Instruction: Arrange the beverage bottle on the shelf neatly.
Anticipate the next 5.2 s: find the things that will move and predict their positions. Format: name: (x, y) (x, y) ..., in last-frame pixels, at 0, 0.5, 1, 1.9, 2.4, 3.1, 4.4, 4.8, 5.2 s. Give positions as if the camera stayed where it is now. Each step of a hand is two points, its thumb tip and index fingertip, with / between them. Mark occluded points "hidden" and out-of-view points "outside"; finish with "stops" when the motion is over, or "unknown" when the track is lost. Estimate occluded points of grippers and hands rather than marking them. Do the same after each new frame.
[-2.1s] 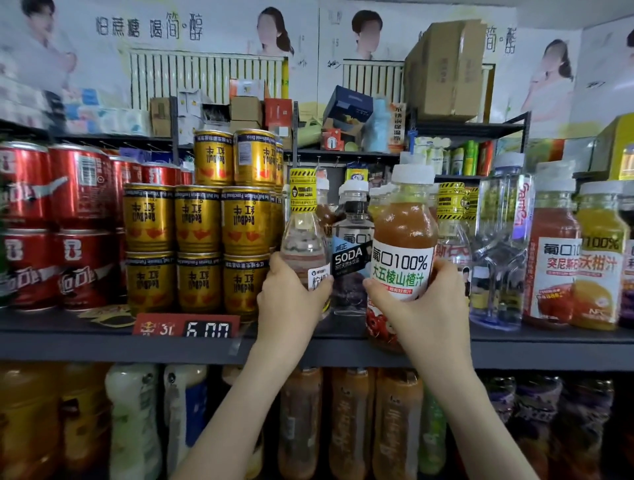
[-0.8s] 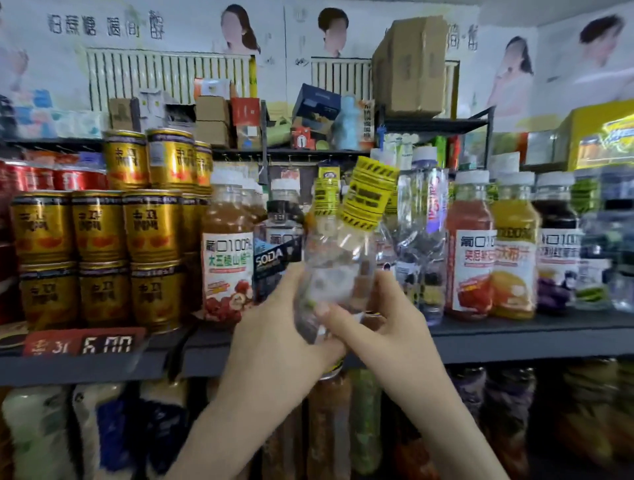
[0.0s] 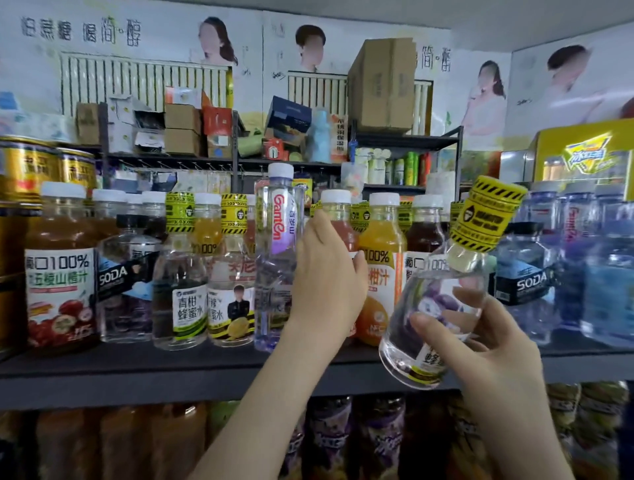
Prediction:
lemon honey water bottle with yellow striped neck: (441, 292) (450, 294) (364, 284) (328, 273) stops
red pomegranate juice bottle: (342, 242) (355, 257) (272, 275) (240, 323) (166, 309) (234, 295) (289, 286) (275, 286) (225, 271)
lemon honey water bottle with yellow striped neck: (232, 275) (232, 275) (232, 275) (232, 275) (232, 275) (232, 275) (213, 261) (147, 272) (94, 298)
left hand: (364, 243)/(319, 196) (381, 265)/(342, 209) (304, 277)/(250, 230) (265, 314)/(233, 263) (99, 273)/(125, 248) (163, 280)/(159, 247) (203, 218)/(185, 192) (102, 201)/(100, 176) (68, 230)/(50, 199)
right hand: (408, 322)/(436, 286) (411, 315)/(439, 303) (331, 302)/(363, 276) (240, 344)/(248, 303) (100, 343)/(142, 308) (184, 309)/(215, 290) (249, 310)/(279, 282) (228, 308)/(270, 280) (188, 290)/(253, 259)

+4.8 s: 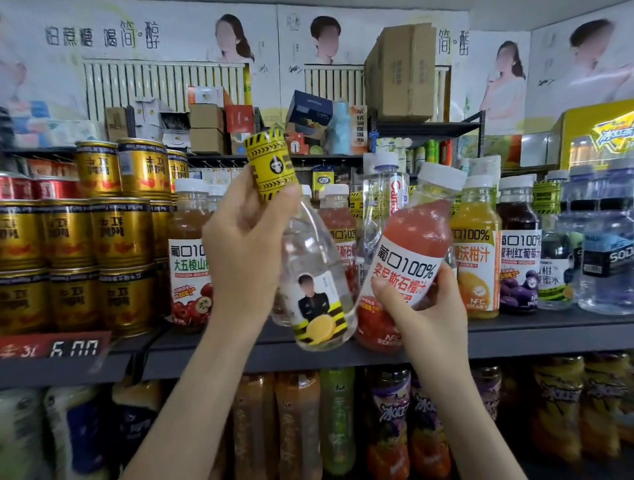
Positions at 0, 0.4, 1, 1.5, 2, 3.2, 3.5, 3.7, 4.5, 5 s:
red pomegranate juice bottle: (408, 262) (344, 253) (338, 244) stops
lemon honey water bottle with yellow striped neck: (302, 252) (250, 278) (265, 281) (422, 295) outside (513, 268) (450, 264) (403, 262) (394, 258) (388, 256)
tall Ganten water bottle: (382, 213) (382, 213) (382, 213) (382, 213) (382, 213) (403, 233) (369, 221) (314, 207) (405, 270) (586, 321)
left hand: (295, 189)/(294, 168) (254, 217)/(247, 190) (268, 224)/(260, 193) (451, 242)/(411, 200) (512, 258)/(480, 229) (419, 267)/(379, 244) (399, 266)/(358, 243) (356, 252)/(313, 238) (430, 318)/(395, 285) (591, 347)/(539, 316)
right hand: (374, 282)/(403, 258) (320, 270)/(368, 242) (297, 270)/(311, 250) (388, 327)/(428, 263) outside (493, 280)/(519, 251) (434, 279)/(455, 246) (385, 277)/(419, 235) (391, 285)/(400, 263) (582, 321)/(551, 304)

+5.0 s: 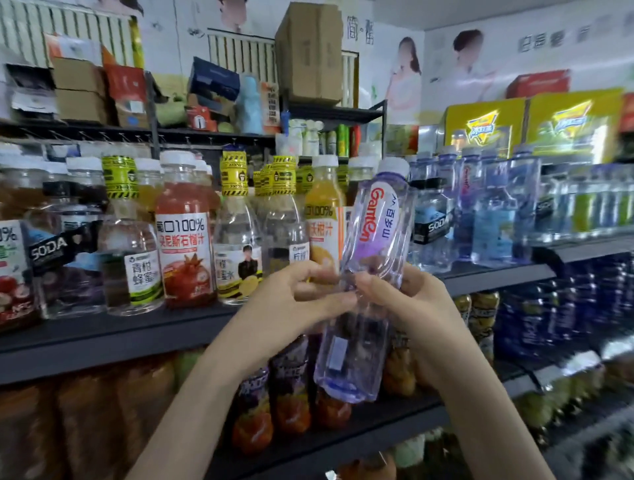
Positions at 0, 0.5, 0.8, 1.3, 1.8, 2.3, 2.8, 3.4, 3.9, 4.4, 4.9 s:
tall Ganten water bottle: (367, 280) (594, 277) outside (629, 218) (514, 204) (493, 207) stops
blue-label soda water bottle with blue cap: (494, 216) (494, 216) (494, 216) (497, 222) (498, 203) (496, 221) outside outside outside outside (585, 205)
yellow-label lemon soda bottle: hidden hidden (624, 199) (624, 199) (624, 199) (624, 199) (624, 199) (624, 199) (619, 200) outside outside
left hand: (362, 301)/(344, 279) (562, 279)/(533, 283) (532, 251)/(510, 249) (519, 231)/(475, 223) (537, 216)/(488, 207) (527, 231)/(489, 220) (628, 253)/(596, 225) (630, 192)/(613, 170) (603, 192)/(569, 181) outside (630, 195)/(627, 177)
right hand: (362, 280)/(352, 268) (569, 279)/(549, 269) (615, 252)/(609, 250) (594, 230)/(600, 222) (503, 211)/(520, 191) (533, 213)/(527, 197) outside outside outside outside (588, 207)/(593, 192)

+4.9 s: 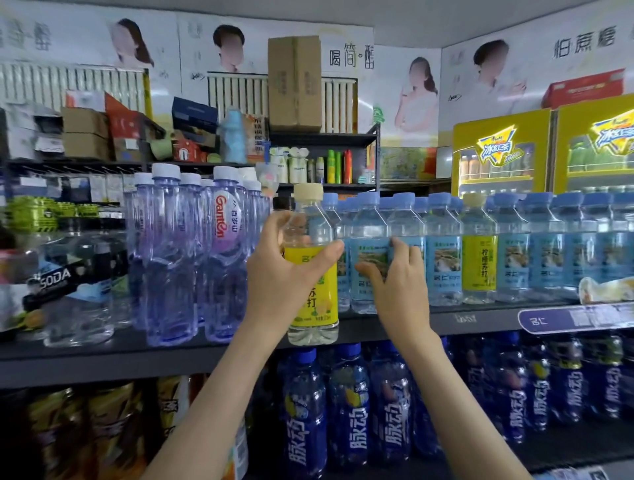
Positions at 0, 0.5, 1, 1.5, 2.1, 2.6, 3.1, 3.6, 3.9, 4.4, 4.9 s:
blue-label soda water bottle with blue cap: (369, 254) (390, 251) stops
yellow-label lemon soda bottle: (311, 265) (356, 293) (577, 306) outside outside outside outside outside outside outside hidden
left hand: (341, 246)/(309, 217) (388, 263)/(347, 237) (606, 278)/(522, 243) outside outside outside outside outside outside outside outside
right hand: (358, 258)/(391, 235) (372, 285)/(373, 268) (530, 327)/(561, 289) outside outside outside outside outside outside outside outside

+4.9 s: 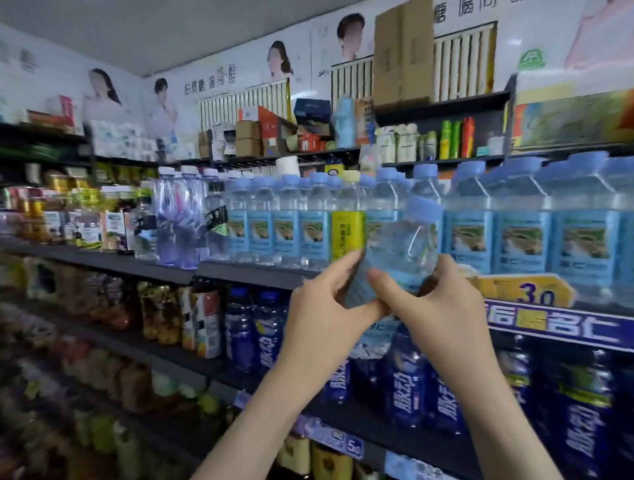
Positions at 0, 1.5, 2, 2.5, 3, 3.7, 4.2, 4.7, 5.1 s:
blue-label soda water bottle with blue cap: (391, 277) (216, 224) (207, 224) (210, 220) stops
black-capped SODA bottle with green and black label: (217, 220) (219, 219) (197, 219) (133, 222) (137, 246) (127, 244) (112, 238) (107, 231) (111, 230)
orange honey water bottle with green striped neck: hidden (136, 223) (136, 223) (136, 223) (136, 223) (136, 223) (136, 223) (136, 222) (107, 222)
left hand: (396, 300)/(374, 238) (220, 214)/(200, 194) (196, 220)/(180, 197) (130, 221)/(123, 202) (123, 245)/(133, 226) (118, 248)/(119, 221) (118, 216)/(119, 201) (143, 214)/(139, 209) (118, 222)/(109, 205)
right hand: (373, 269)/(402, 261) (207, 223)/(218, 223) (196, 222)/(211, 220) (194, 219)/(223, 208) (123, 234)/(141, 230) (99, 238)/(124, 235) (87, 227)/(115, 224) (92, 224)/(101, 221) (95, 225)/(104, 219)

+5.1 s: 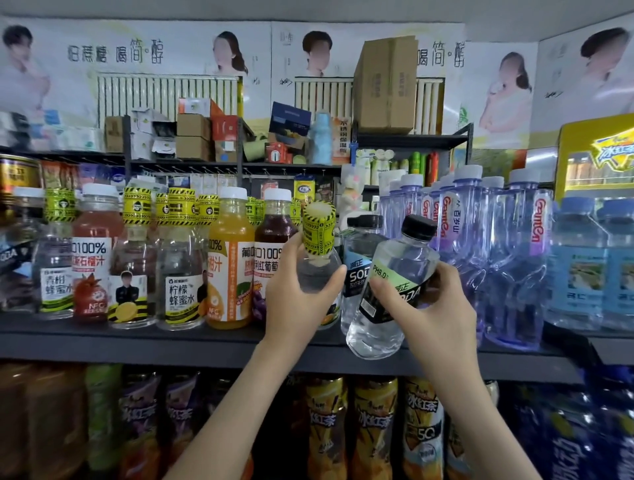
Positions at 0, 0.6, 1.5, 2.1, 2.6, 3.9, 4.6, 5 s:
black-capped SODA bottle with green and black label: (392, 289) (314, 272) (420, 302) (423, 341) (350, 383) (222, 339) (374, 287) (368, 276)
orange honey water bottle with green striped neck: (319, 269) (217, 266) (292, 322) (340, 383) (287, 443) (149, 394) (268, 371) (260, 366)
black-capped SODA bottle with blue and black label: (361, 267) (361, 267) (361, 267) (361, 267) (361, 267) (314, 271) (304, 276) (304, 276)
left hand: (343, 268)/(309, 230) (236, 245)/(218, 222) (331, 263)/(310, 272) (373, 316)/(370, 320) (346, 372)/(341, 358) (203, 313)/(185, 316) (298, 275)/(299, 291) (285, 277)/(286, 297)
right hand: (371, 281)/(408, 268) (282, 263)/(329, 251) (400, 276)/(433, 281) (402, 323)/(430, 316) (318, 386)/(365, 356) (287, 296)/(339, 281) (342, 294)/(377, 271) (352, 274)/(393, 256)

